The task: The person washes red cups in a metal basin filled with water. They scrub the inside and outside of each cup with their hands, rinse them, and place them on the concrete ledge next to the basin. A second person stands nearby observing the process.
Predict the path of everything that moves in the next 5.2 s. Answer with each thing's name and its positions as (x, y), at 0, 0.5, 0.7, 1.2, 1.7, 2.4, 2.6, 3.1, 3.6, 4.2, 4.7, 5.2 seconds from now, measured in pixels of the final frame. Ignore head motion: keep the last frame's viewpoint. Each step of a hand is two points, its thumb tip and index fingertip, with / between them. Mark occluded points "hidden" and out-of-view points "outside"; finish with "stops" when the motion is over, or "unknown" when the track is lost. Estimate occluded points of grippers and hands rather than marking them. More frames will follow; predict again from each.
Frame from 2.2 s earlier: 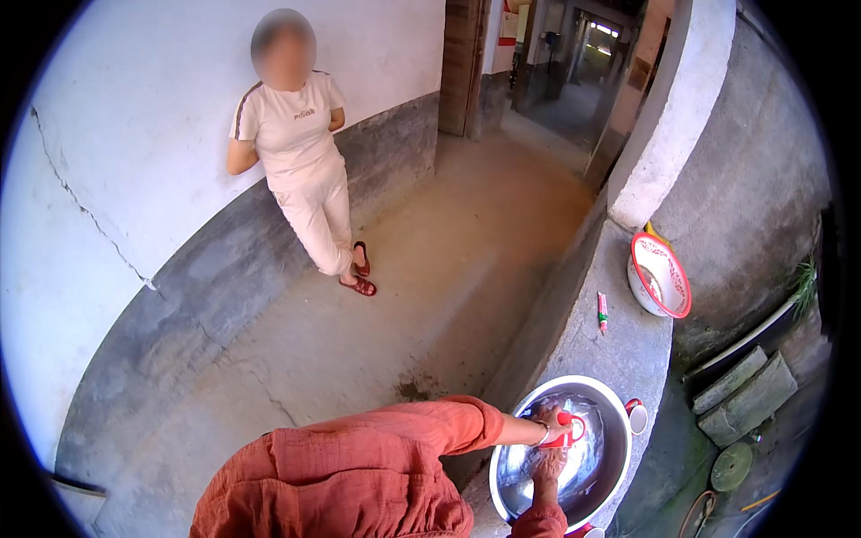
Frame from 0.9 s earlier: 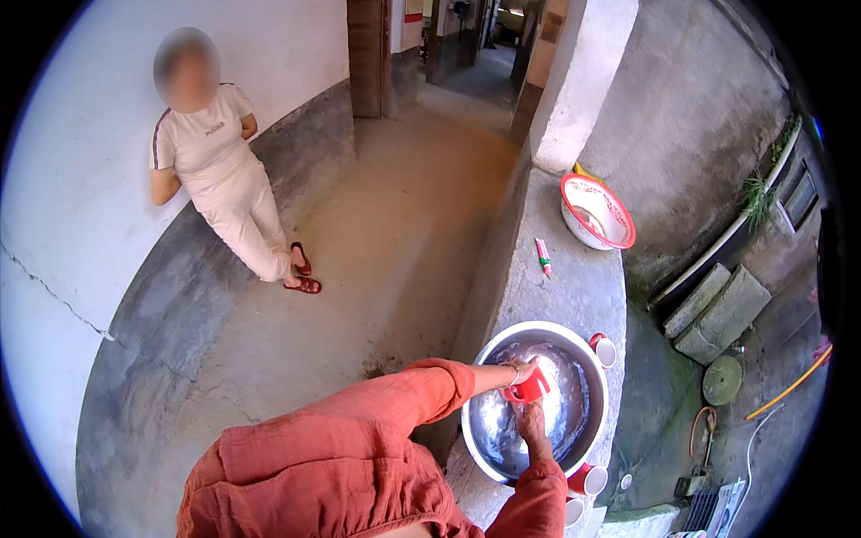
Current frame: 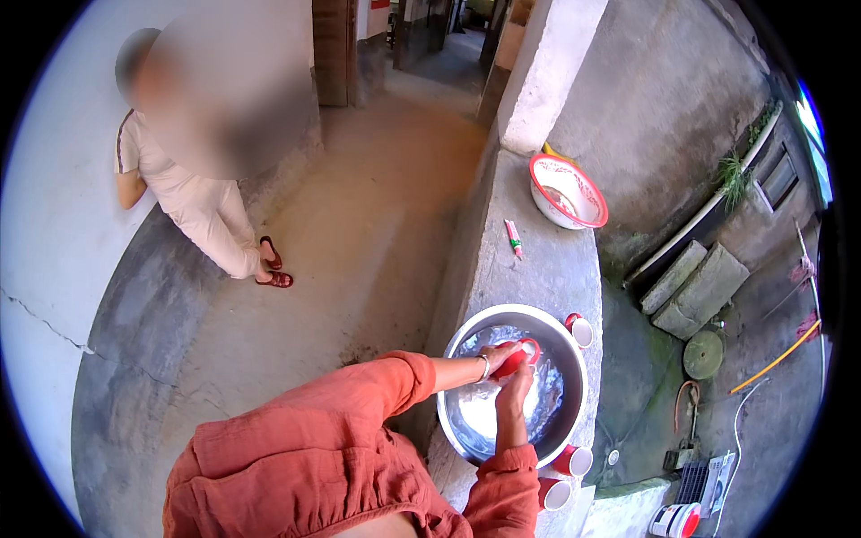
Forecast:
red mug with white interior: (515, 359) (513, 366) (516, 367) (512, 369) (503, 371) (513, 365) (512, 364) (510, 360) (506, 369) (503, 369) (508, 362) (505, 377)
right hand: (531, 356)/(515, 351) (494, 386)/(495, 374) (506, 378)/(502, 374) (494, 383)/(509, 369) (494, 387)/(497, 375) (490, 384)/(502, 370) (486, 377)/(490, 371) (503, 366)/(506, 358) (531, 374)/(519, 365) (478, 382)/(495, 366) (498, 383)/(503, 382) (519, 380)/(533, 372)

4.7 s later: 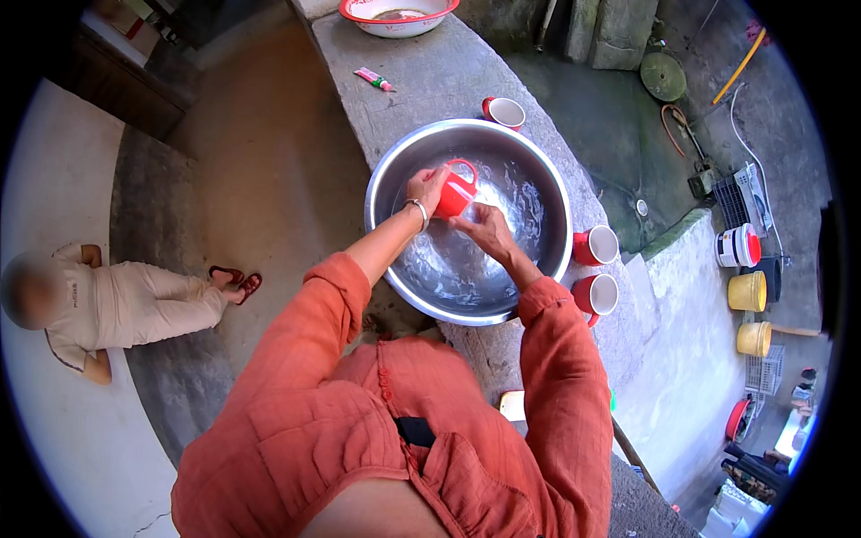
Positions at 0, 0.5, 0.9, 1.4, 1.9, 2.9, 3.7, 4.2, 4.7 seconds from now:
red mug with white interior: (452, 194) (464, 208) (468, 198) (470, 196) (463, 210) (454, 203) (462, 192) (458, 211) (461, 214)
left hand: (444, 166)/(441, 175) (459, 176)/(444, 189) (441, 197)/(447, 170) (474, 219)/(470, 166) (470, 212)/(451, 187) (446, 182)/(463, 181) (465, 169)/(457, 168) (449, 178)/(458, 186) (449, 182)/(466, 195)
right hand: (455, 223)/(461, 217) (479, 202)/(486, 185) (483, 211)/(495, 194) (477, 202)/(461, 213) (490, 194)/(480, 217) (504, 187)/(495, 182) (453, 217)/(449, 201) (457, 221)/(449, 212) (441, 230)/(449, 215)

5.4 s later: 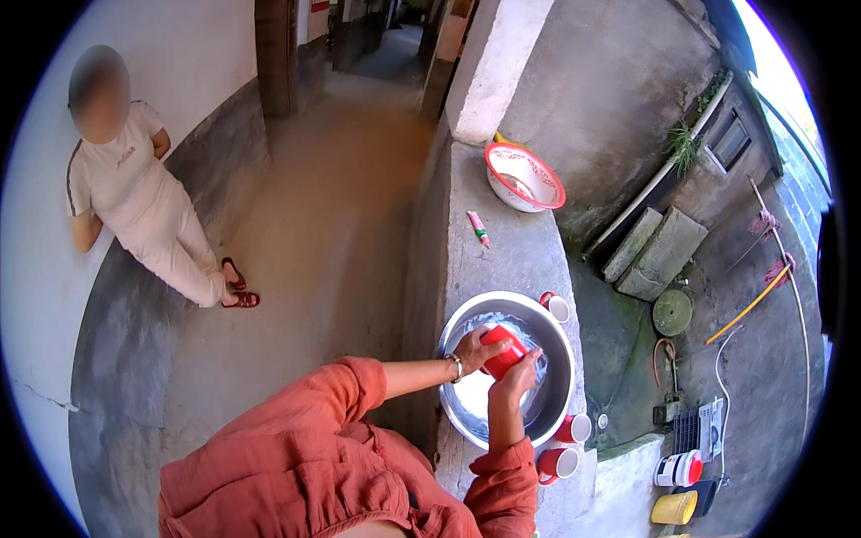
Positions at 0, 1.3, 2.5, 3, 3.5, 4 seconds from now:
left hand: (508, 345)/(500, 339) (504, 326)/(506, 330) (497, 327)/(499, 333) (492, 324)/(509, 329) (494, 333)/(502, 333) (498, 328)/(498, 332)
right hand: (544, 351)/(515, 346) (483, 372)/(493, 355) (472, 370)/(480, 352) (497, 349)/(495, 343) (493, 357)/(492, 346) (502, 346)/(496, 338)

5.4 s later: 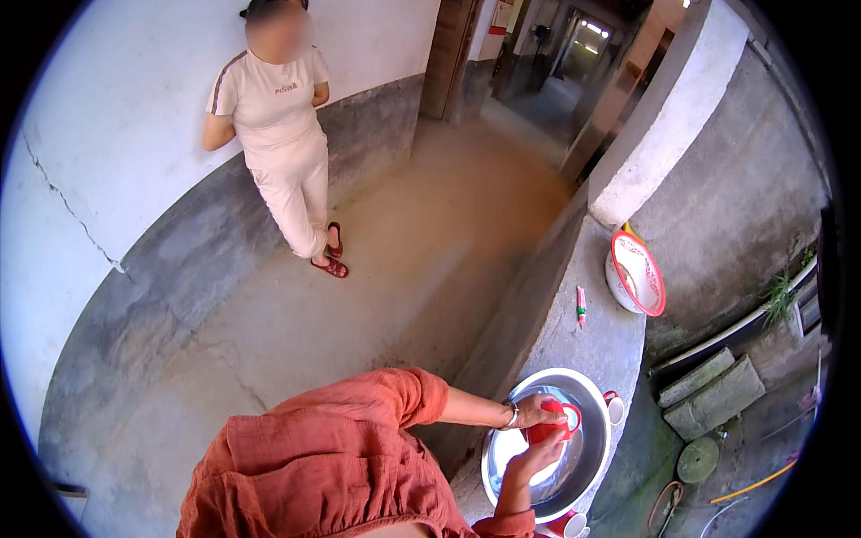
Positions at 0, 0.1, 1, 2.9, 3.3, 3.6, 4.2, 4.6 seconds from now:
red mug with white interior: (549, 422) (553, 420) (563, 427) (543, 430) (533, 438) (515, 452) (529, 428) (518, 431)
left hand: (564, 417)/(560, 411) (567, 412)/(561, 407) (574, 416)/(576, 415) (560, 408)/(557, 423) (555, 434)/(562, 420) (521, 466)/(559, 437) (526, 433)/(529, 432) (516, 437)/(525, 436)
right hand: (563, 431)/(559, 422) (550, 427)/(552, 420) (571, 437)/(567, 424) (548, 432)/(542, 422) (538, 446)/(539, 434) (527, 438)/(527, 430) (561, 442)/(560, 439) (543, 420)/(549, 411)

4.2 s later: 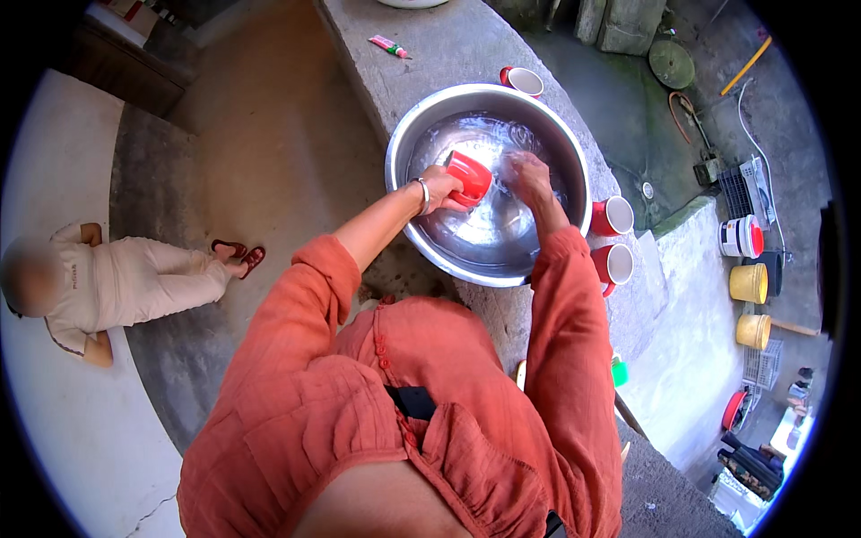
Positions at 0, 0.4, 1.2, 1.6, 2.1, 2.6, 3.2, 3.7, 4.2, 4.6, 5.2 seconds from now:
red mug with white interior: (465, 179) (460, 191) (472, 184) (450, 199) (478, 181) (465, 176) stops
left hand: (464, 187)/(469, 182) (462, 199)/(471, 189) (469, 202)/(462, 190) (454, 183)/(458, 175) (486, 161)/(476, 136) (544, 215)/(549, 204) (558, 288)/(567, 285) (575, 291)/(586, 253) (617, 304)/(613, 281) (573, 375)/(587, 370) (535, 346)/(552, 328)
right hand: (509, 157)/(506, 155) (465, 161)/(462, 148) (473, 156)/(474, 159) (453, 169)/(446, 162) (490, 140)/(497, 139) (496, 138)/(501, 128) (577, 114)/(569, 108) (599, 100)/(598, 94) (510, 100)/(507, 93) (583, 116)/(582, 111) (623, 123)/(626, 119)

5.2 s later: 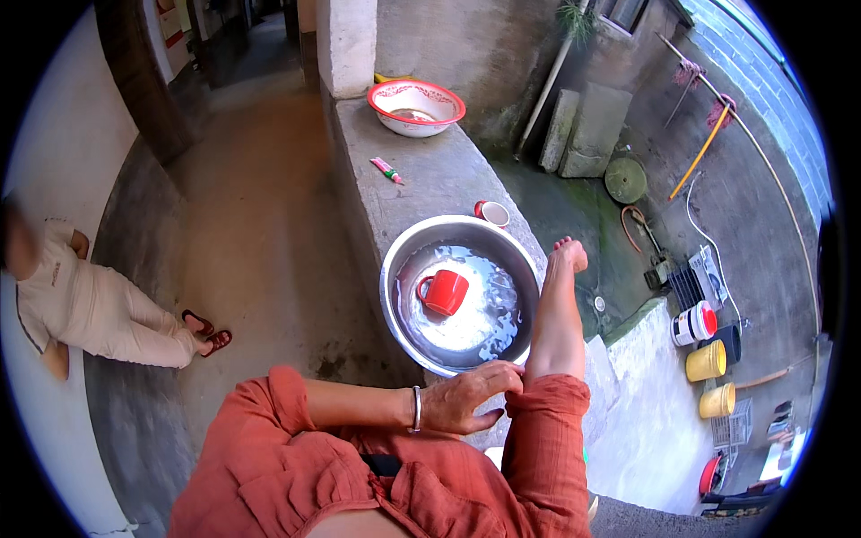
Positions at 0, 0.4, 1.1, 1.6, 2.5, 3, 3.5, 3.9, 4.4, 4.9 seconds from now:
left hand: (503, 412)/(517, 394) (517, 404)/(512, 387) (506, 481)/(492, 458) (381, 191)/(380, 187) (324, 243)/(322, 241) (243, 190)/(243, 193) (228, 190)/(228, 189) (304, 228)/(305, 220) (431, 275)/(441, 266) (448, 286)/(441, 286)
right hand: (573, 244)/(575, 240) (573, 230)/(573, 226) (582, 218)/(582, 215) (370, 266)/(365, 254) (237, 415)/(228, 405) (284, 362)/(260, 338) (280, 452)/(303, 442) (218, 388)/(206, 368) (445, 300)/(454, 284) (487, 298)/(492, 288)

